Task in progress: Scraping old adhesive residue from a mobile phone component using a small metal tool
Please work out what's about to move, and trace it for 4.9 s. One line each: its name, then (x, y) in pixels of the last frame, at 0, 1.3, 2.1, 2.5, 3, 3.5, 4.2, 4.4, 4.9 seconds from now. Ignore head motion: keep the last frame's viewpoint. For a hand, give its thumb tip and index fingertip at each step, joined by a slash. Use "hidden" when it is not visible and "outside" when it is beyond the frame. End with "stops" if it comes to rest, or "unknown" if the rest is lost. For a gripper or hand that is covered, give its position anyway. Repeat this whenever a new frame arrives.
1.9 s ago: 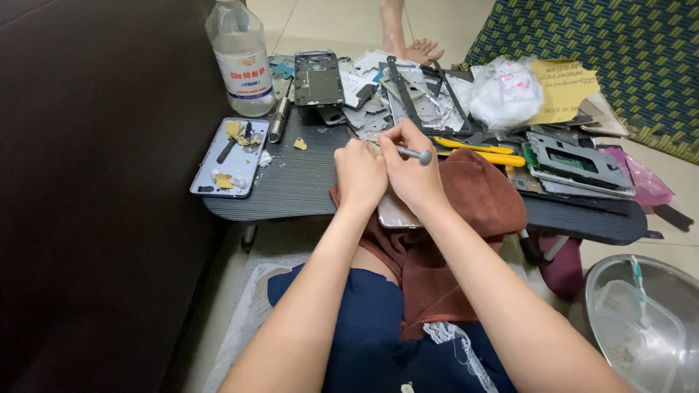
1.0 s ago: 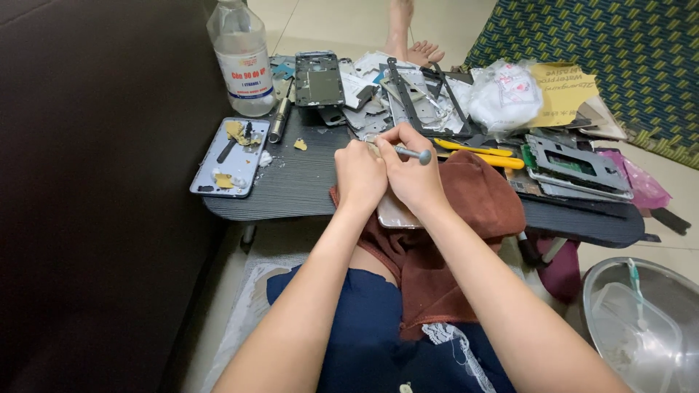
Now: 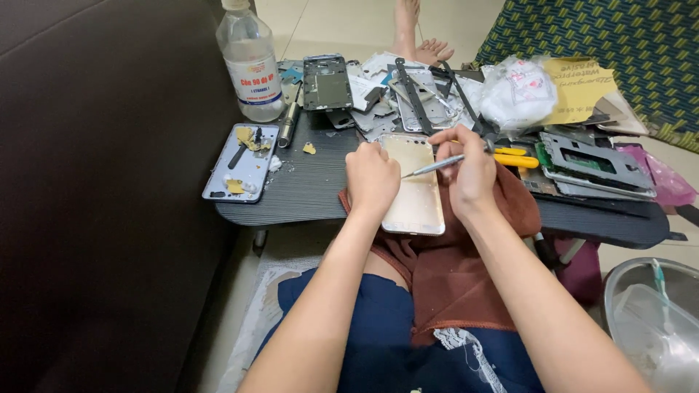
small grey metal screwdriver: (439, 165) (437, 154) (427, 152) (430, 153) (427, 153) (430, 155) (425, 157) stops
left hand: (386, 153)/(383, 160) (382, 163)/(385, 168) stops
right hand: (461, 128)/(430, 138) (419, 140)/(432, 135) (418, 146)/(424, 140) (422, 147)/(429, 141) (419, 147)/(425, 140) (425, 147)/(430, 143) (424, 147)/(425, 146) (419, 148)/(423, 148) (415, 156)/(419, 149)

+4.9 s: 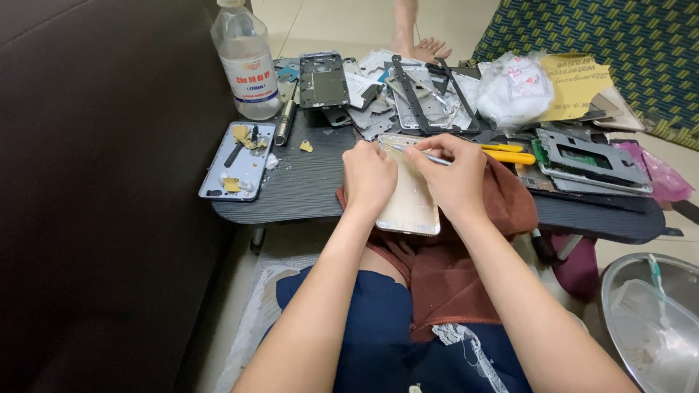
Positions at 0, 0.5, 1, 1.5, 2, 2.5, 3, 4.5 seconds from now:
small grey metal screwdriver: (422, 154) (421, 157) (422, 156) (409, 161) (403, 160) (405, 161) (400, 154) (419, 150)
right hand: (412, 153)/(416, 146) (407, 153)/(410, 141) (408, 153)/(413, 140) (402, 159)/(402, 157) (401, 155)/(407, 163) (399, 156)/(407, 161) (398, 150)/(403, 159) (405, 147)/(411, 149)

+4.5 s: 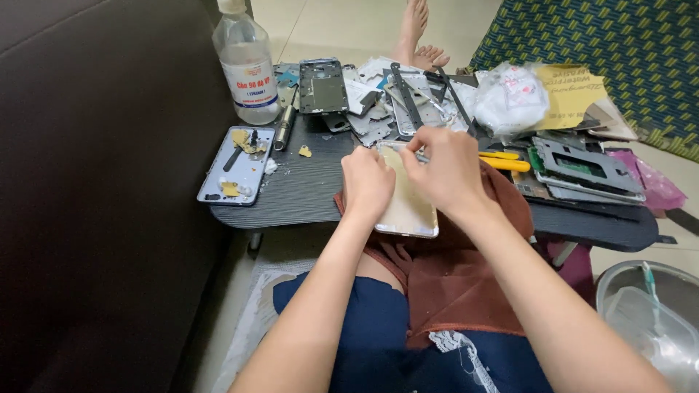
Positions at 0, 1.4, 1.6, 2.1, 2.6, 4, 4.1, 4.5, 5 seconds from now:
small grey metal screwdriver: (418, 156) (404, 159) (409, 161) (400, 158) (402, 157) (429, 141) (425, 144) (425, 143) (427, 139)
right hand: (404, 153)/(410, 156) (402, 150)/(408, 159) (400, 155)/(404, 160) (396, 151)/(400, 157) (403, 147)/(410, 152) (446, 128)/(433, 131) (438, 131)/(427, 133) (437, 130)/(427, 134) (442, 127)/(429, 131)

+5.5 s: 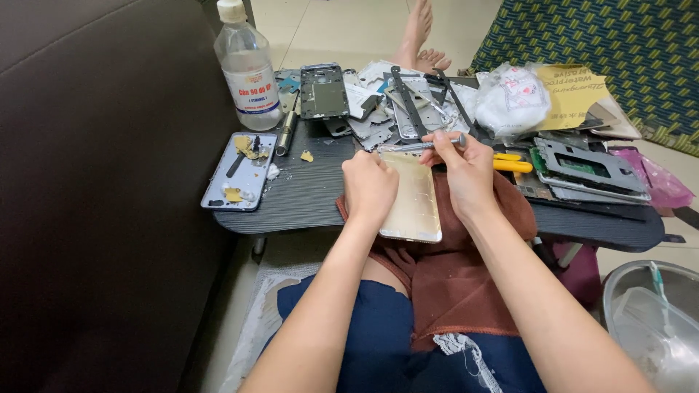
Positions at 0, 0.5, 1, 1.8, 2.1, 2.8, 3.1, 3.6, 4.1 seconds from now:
small grey metal screwdriver: (424, 145) (424, 145) (418, 149) (403, 161) (404, 157) (404, 166) (402, 168) (417, 155) (419, 156)
right hand: (436, 133)/(425, 136) (437, 133)/(425, 136) (421, 140)/(413, 143) (390, 160)/(394, 162) (391, 156)/(394, 157) (393, 164)/(396, 167) (392, 164)/(395, 168) (405, 153)/(406, 155) (410, 152)/(410, 157)

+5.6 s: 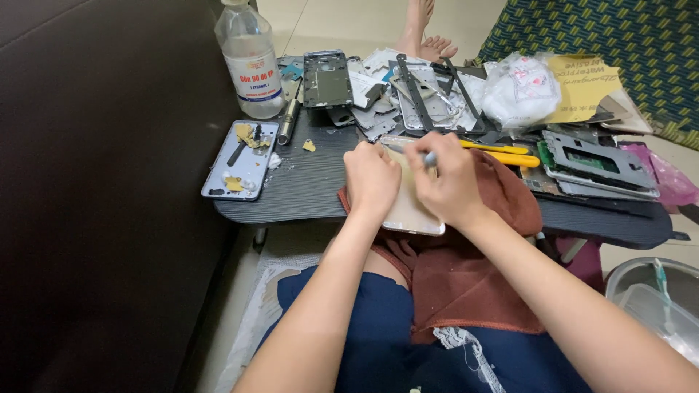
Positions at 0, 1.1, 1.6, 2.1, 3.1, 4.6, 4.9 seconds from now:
small grey metal screwdriver: (416, 154) (422, 147) (415, 152) (433, 145) (425, 153) (422, 157) (421, 161)
right hand: (409, 150)/(412, 155) (416, 143)/(417, 148) (409, 147)/(411, 152) (411, 138)/(405, 132) (406, 152)/(401, 142) (405, 150)/(396, 139) (406, 156)/(399, 147)

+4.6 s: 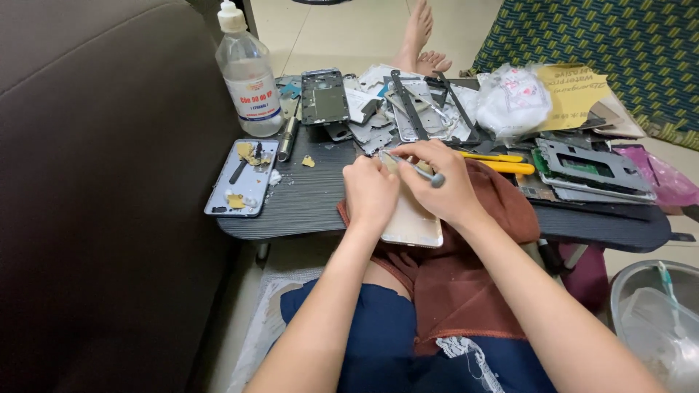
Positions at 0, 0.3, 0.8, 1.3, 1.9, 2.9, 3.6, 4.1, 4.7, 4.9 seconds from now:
small grey metal screwdriver: (417, 169) (417, 173) (414, 176) (412, 174) (419, 178) (408, 175) (450, 144) (449, 135) (470, 141) (450, 155)
right hand: (401, 163)/(392, 152) (402, 169)/(395, 160) (397, 168)/(392, 165) (398, 166)/(394, 167) (396, 164)/(394, 170) (402, 171)/(405, 175) (432, 143)/(437, 135) (450, 135)/(455, 99) (455, 133)/(450, 134) (436, 149)/(431, 148)

